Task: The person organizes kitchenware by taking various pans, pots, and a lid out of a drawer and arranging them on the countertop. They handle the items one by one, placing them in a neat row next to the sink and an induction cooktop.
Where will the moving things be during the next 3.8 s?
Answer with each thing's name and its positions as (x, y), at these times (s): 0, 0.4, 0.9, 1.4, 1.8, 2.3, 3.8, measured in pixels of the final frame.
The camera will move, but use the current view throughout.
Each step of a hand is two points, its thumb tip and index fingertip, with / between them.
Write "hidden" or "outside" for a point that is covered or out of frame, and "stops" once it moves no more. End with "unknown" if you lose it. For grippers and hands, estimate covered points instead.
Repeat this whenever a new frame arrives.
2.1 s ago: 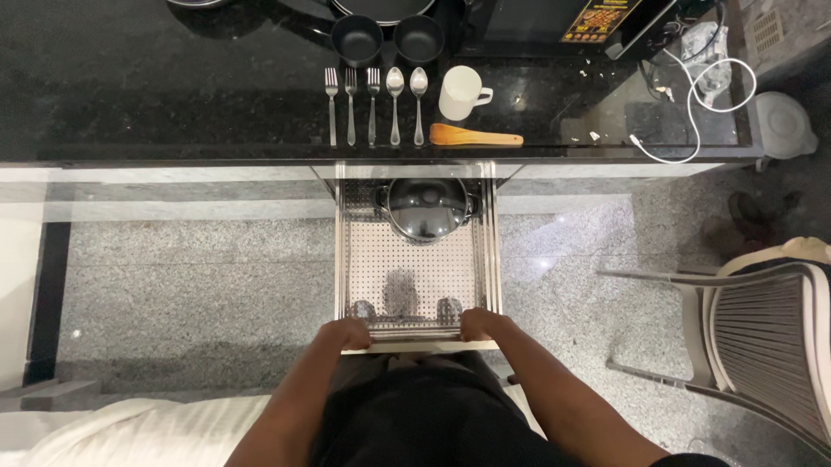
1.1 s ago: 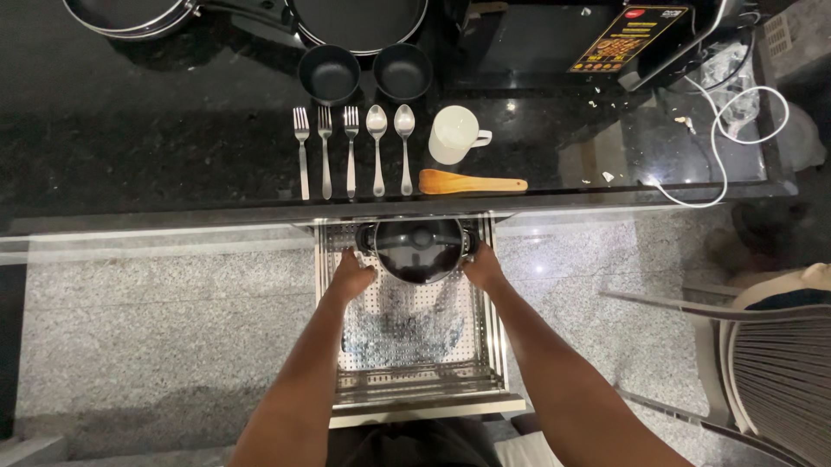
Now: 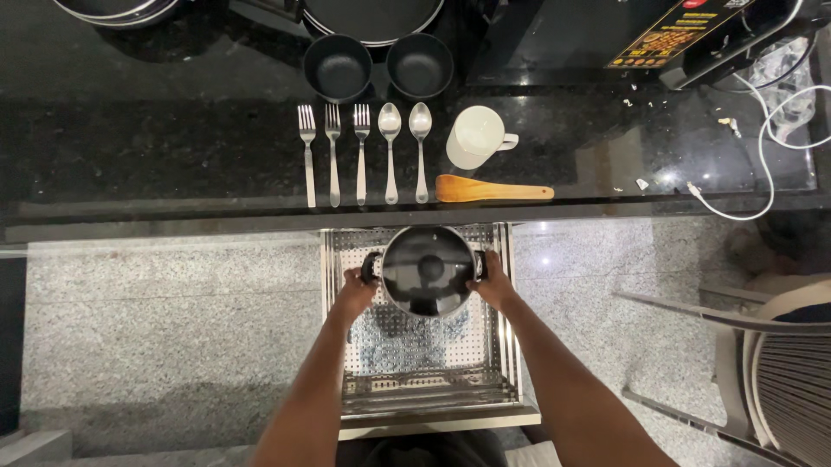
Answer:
black pot with glass lid: (427, 270) (425, 313) (424, 325) (421, 331) (422, 325) (419, 268) (414, 245)
left hand: (376, 279)/(357, 269) (381, 323)/(360, 313) (384, 339)/(348, 321) (366, 334)/(361, 329) (354, 323)/(349, 319) (350, 277)/(350, 267) (370, 247)/(361, 235)
right hand: (467, 285)/(490, 249) (465, 328)/(488, 288) (472, 336)/(479, 315) (481, 339)/(483, 318) (486, 325)/(485, 314) (488, 272)/(489, 259) (474, 250)/(478, 235)

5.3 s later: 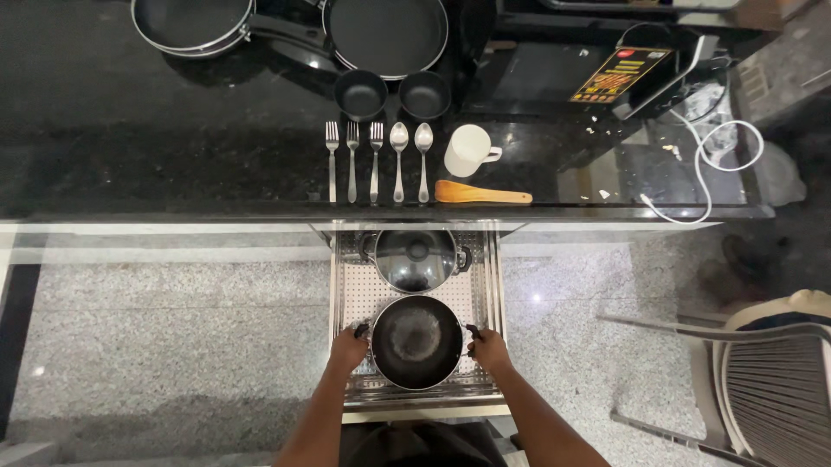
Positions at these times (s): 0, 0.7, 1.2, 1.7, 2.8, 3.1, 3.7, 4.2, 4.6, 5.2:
black two-handled wok: (417, 341) (410, 324) (402, 287) (384, 240) (251, 176) (215, 155) (181, 143) (178, 128) (167, 115) (143, 129)
left hand: (367, 333)/(359, 335) (347, 311)/(348, 314) (328, 258)/(329, 273) (297, 215)/(299, 219) (156, 171)/(164, 164) (112, 155)/(115, 137) (72, 142)/(85, 127) (68, 132)/(76, 115) (52, 129)/(53, 112) (36, 155)/(54, 153)
right hand: (474, 337)/(469, 339) (477, 328)/(469, 328) (486, 292)/(476, 297) (477, 231)/(465, 234) (338, 169)/(328, 166) (302, 158)/(306, 130) (273, 148)/(274, 120) (271, 127)/(275, 99) (255, 105)/(248, 80) (230, 95)/(215, 76)

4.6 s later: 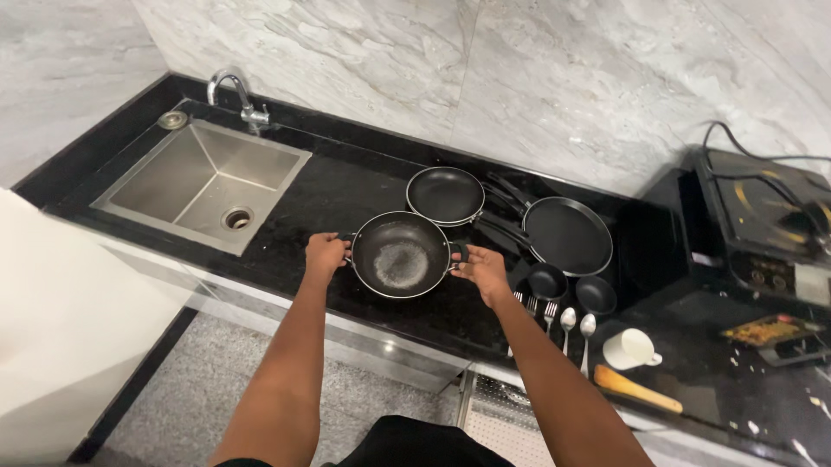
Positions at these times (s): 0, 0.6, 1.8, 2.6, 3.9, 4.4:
black two-handled wok: (400, 254) (396, 259) (349, 170) (358, 165) (363, 168) (352, 167)
left hand: (335, 245)/(334, 233) (325, 260)/(329, 259) (302, 169)/(305, 170) (320, 169)/(320, 166) (317, 172)/(314, 163) (315, 173)/(310, 164)
right hand: (461, 266)/(459, 247) (449, 255)/(442, 240) (410, 187)/(405, 179) (417, 181)/(415, 181) (423, 183)/(426, 187) (427, 177)/(427, 174)

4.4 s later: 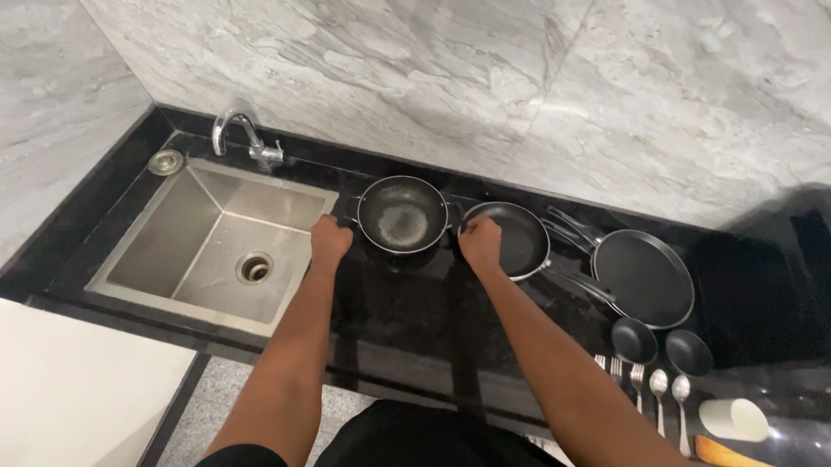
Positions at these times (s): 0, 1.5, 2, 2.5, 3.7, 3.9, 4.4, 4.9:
left hand: (341, 230)/(333, 218) (540, 331)/(543, 327) (595, 417)/(603, 416) outside outside outside outside outside/(549, 458)
right hand: (471, 226)/(471, 222) (633, 343)/(629, 338) (676, 438)/(678, 436) outside outside outside outside outside

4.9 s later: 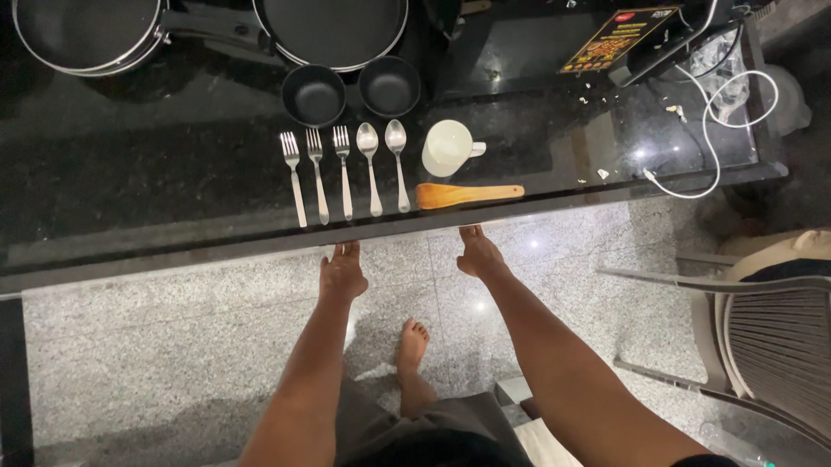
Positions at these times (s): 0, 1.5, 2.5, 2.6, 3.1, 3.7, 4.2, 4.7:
steel basket drawer: hidden (406, 251) (410, 268) (408, 264) (409, 276) (411, 288) (408, 314) (414, 325)
left hand: (354, 276)/(353, 239) (362, 313)/(357, 276) (363, 324)/(369, 292) (360, 318)/(365, 293) (364, 331)/(364, 323) (372, 345)/(369, 344) (373, 391)/(366, 389) (379, 410)/(373, 407)
right hand: (463, 261)/(465, 221) (461, 297)/(473, 258) (460, 310)/(465, 300) (452, 297)/(456, 293) (459, 309)/(455, 301) (458, 328)/(468, 325) (466, 385)/(475, 367) (460, 383)/(474, 376)

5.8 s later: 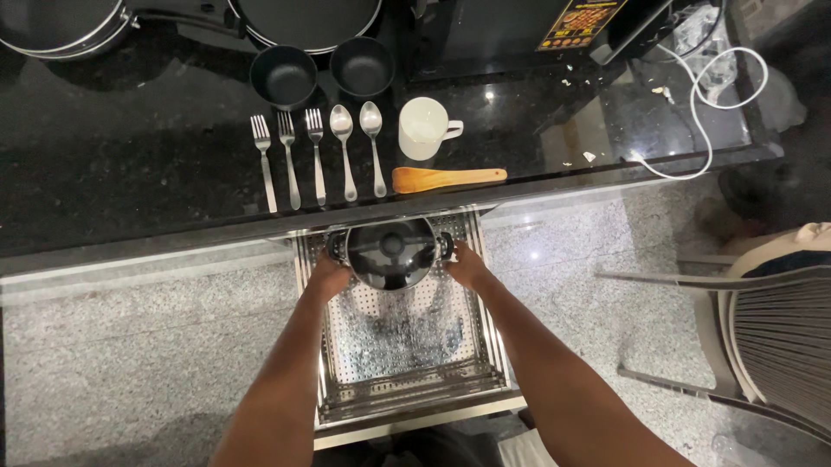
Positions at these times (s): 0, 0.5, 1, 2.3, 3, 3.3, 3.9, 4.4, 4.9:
black pot with glass lid: (391, 252) (393, 246) (387, 253) (390, 361) (284, 386) (209, 376) (29, 267) (1, 165) (14, 151)
left hand: (355, 267)/(341, 247) (351, 265)/(330, 247) (348, 274)/(331, 259) (319, 296)/(320, 299) (216, 267)/(228, 271) (160, 262)/(180, 259) (72, 220)/(86, 219) (63, 157)/(74, 155) (81, 156)/(90, 154)
right hand: (443, 263)/(455, 239) (454, 256)/(464, 237) (446, 261)/(455, 248) (481, 305)/(480, 305) (438, 249)/(443, 248) (401, 225)/(405, 224) (305, 171)/(308, 174) (279, 136)/(285, 130) (282, 131)/(290, 124)

